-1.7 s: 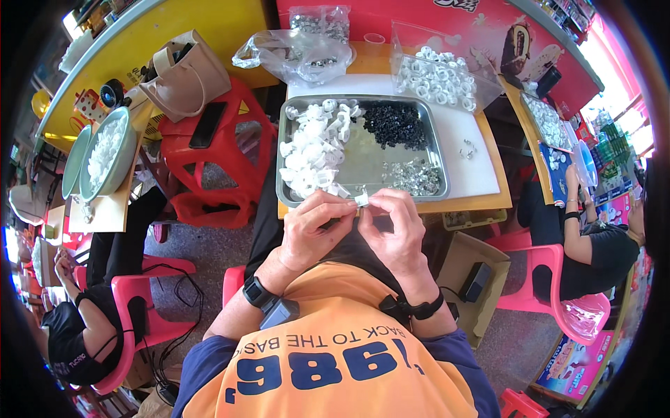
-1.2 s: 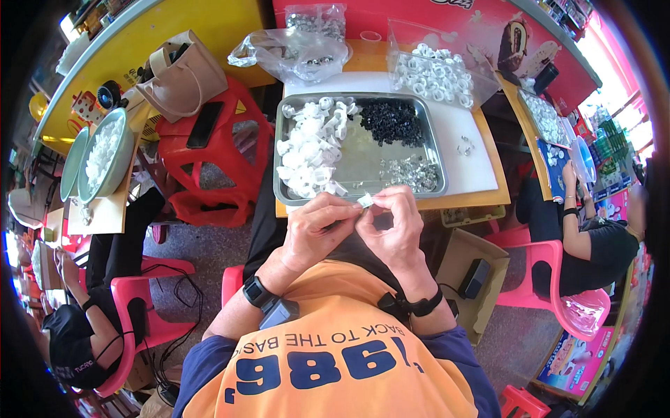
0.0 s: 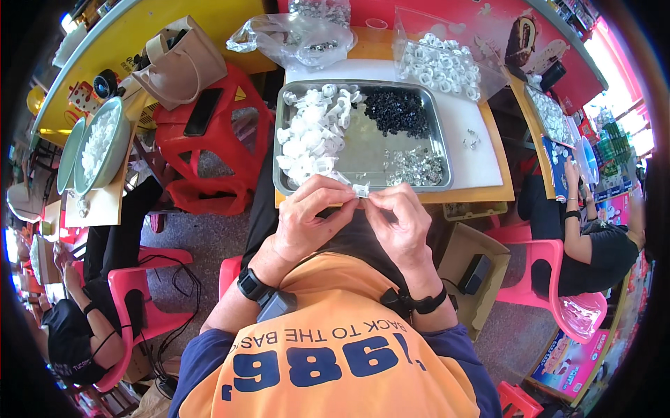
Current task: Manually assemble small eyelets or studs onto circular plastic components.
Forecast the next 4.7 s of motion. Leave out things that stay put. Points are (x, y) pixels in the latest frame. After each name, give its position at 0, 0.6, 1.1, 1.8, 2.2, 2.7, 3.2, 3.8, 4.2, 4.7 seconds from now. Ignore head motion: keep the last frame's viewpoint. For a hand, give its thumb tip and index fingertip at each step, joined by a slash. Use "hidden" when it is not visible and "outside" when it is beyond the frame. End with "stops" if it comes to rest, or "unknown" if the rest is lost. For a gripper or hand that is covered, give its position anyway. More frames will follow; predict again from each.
white circular plastic component: (360, 190) (360, 190) (461, 24) hidden hidden hidden hidden hidden hidden hidden
white circular plastic component: hidden hidden hidden (353, 123) (348, 163) (336, 196) (340, 203) (341, 198) (344, 196) (346, 193)
small silver metal piece: hidden hidden hidden hidden hidden hidden (419, 147) (391, 166) (357, 190) (350, 193)
left hand: (349, 202)/(350, 193) (347, 197)/(346, 187) (315, 214)/(332, 219) (302, 193)/(323, 204) (322, 170)/(334, 161) (325, 196)/(338, 182) (328, 203)/(346, 192) (328, 192)/(345, 184) (326, 189)/(345, 183) (330, 193)/(343, 182)
right hand: (365, 199)/(375, 197) (368, 197)/(375, 194) (472, 36)/(476, 31) (352, 128)/(350, 115) (353, 173)/(353, 134) (426, 143)/(424, 136) (420, 145)/(420, 141) (401, 163)/(394, 155) (369, 194)/(367, 182) (357, 200)/(356, 192)

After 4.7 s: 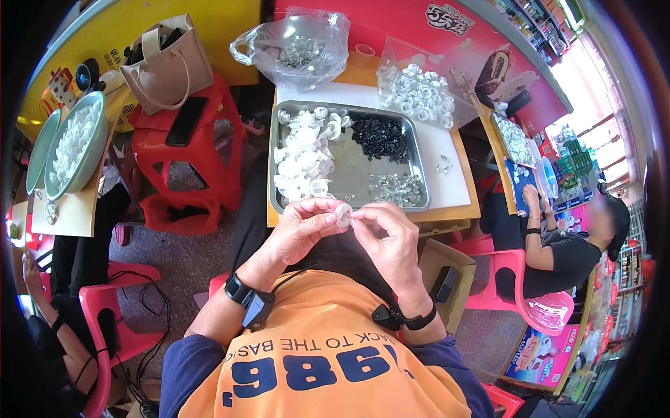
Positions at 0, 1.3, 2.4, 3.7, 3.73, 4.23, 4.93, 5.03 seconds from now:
white circular plastic component: (343, 214) (346, 219) (340, 215) (351, 165) (353, 164) (369, 165) (365, 172) (364, 173)
left hand: (329, 214)/(340, 203) (334, 217)/(347, 213) (329, 218)/(340, 208) (337, 157)/(347, 156) (340, 156)/(350, 155) (355, 152)/(366, 156) (351, 155)/(362, 164) (351, 156)/(361, 165)
right hand: (355, 221)/(357, 213) (350, 236)/(349, 217) (344, 232)/(344, 214) (408, 159)/(408, 160) (411, 158)/(410, 158) (415, 157)/(408, 151) (400, 163)/(393, 160) (398, 164)/(390, 159)

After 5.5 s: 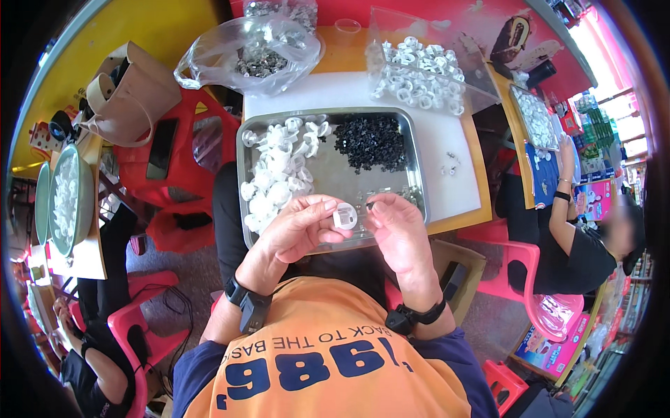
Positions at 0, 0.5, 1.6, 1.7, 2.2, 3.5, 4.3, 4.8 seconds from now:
white circular plastic component: (344, 216) (342, 224) (342, 220) (342, 219) (342, 203) stops
small black plastic piece: (370, 206) (346, 216) (345, 214) (344, 211) (342, 206) hidden hidden hidden
left hand: (327, 197)/(345, 204) (328, 204)/(346, 211) (332, 207)/(341, 209) (332, 207)/(340, 208) (334, 209)/(339, 198) (334, 210)/(334, 198) (331, 219)/(334, 210) (329, 212)/(330, 199)
right hand: (379, 206)/(372, 200) (353, 221)/(356, 213) (349, 214)/(349, 207) (350, 213)/(350, 206) (348, 208)/(350, 202) (348, 206)/(349, 201) (349, 214)/(354, 212) (347, 208)/(351, 202)

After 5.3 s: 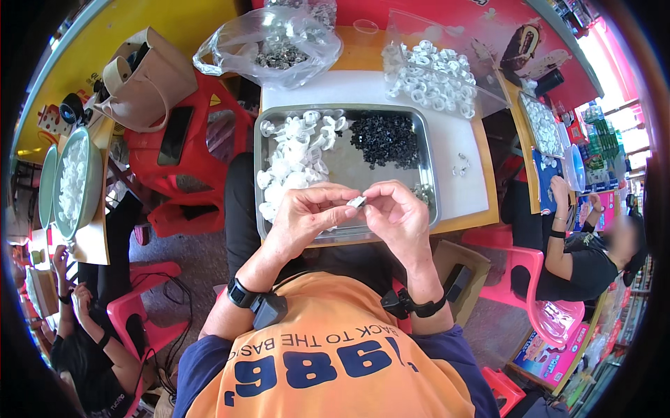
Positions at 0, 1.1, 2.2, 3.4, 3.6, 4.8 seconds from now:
white circular plastic component: (356, 202) (352, 210) (356, 223) (356, 221) (362, 217) (369, 206)
left hand: (350, 211)/(355, 196) (335, 202)/(348, 202) (336, 204)/(357, 209) (345, 208)/(355, 209) (347, 205)/(358, 203) (354, 216)/(360, 206)
right hand: (365, 206)/(366, 193) (370, 217)/(374, 212) (372, 222)/(377, 217) (366, 214)/(370, 203) (367, 212)/(370, 205) (373, 214)/(382, 207)

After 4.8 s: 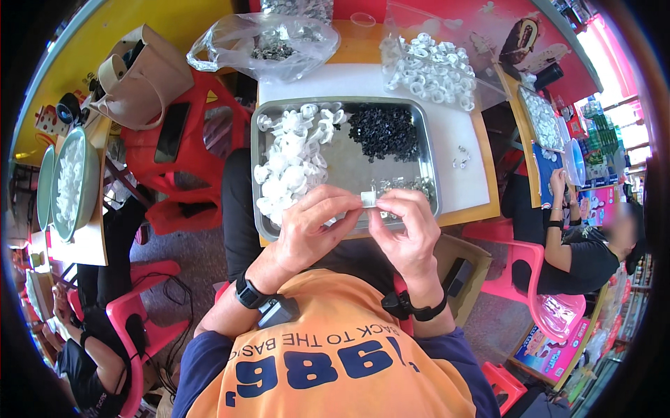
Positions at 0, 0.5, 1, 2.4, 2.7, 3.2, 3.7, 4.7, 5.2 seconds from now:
white circular plastic component: (368, 199) (372, 202) (375, 202) (396, 165) hidden hidden hidden hidden hidden
small dark camera with strap: hidden hidden hidden hidden hidden hidden (267, 251) (361, 292) (399, 266)
left hand: (354, 209)/(359, 199) (357, 219)/(363, 209) (361, 220)/(366, 210) (325, 196)/(329, 182) (234, 172)/(249, 167) (273, 146)/(282, 133) (318, 65)/(322, 55) (427, 205)/(439, 204) (432, 186)/(439, 177)
right hand: (373, 207)/(382, 199) (376, 209)/(385, 198) (380, 208)/(390, 201) (408, 158)/(411, 160) (439, 80)/(441, 65) (314, 177)/(313, 171) (291, 255)/(299, 230) (394, 275)/(368, 284) (431, 256)/(398, 254)

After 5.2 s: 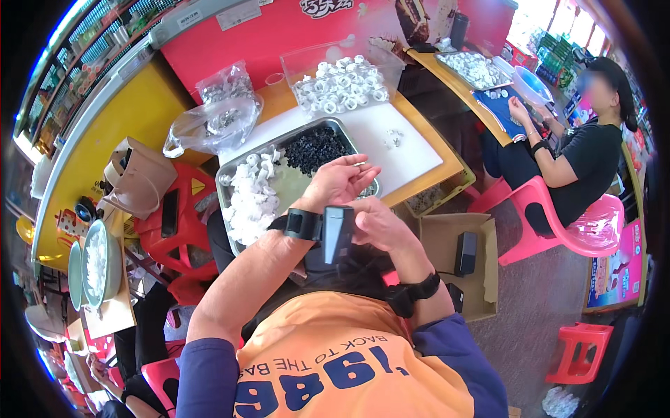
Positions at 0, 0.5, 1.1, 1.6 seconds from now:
small dark camera with strap: (336, 234) (388, 265) (460, 275) (333, 126)
left hand: (360, 167)/(366, 158) (384, 246)/(377, 210) (457, 304)/(449, 244) (379, 330)/(382, 274)
right hand: (355, 211)/(337, 227) (401, 235)/(375, 248) (475, 248)/(438, 251) (335, 105)/(334, 128)

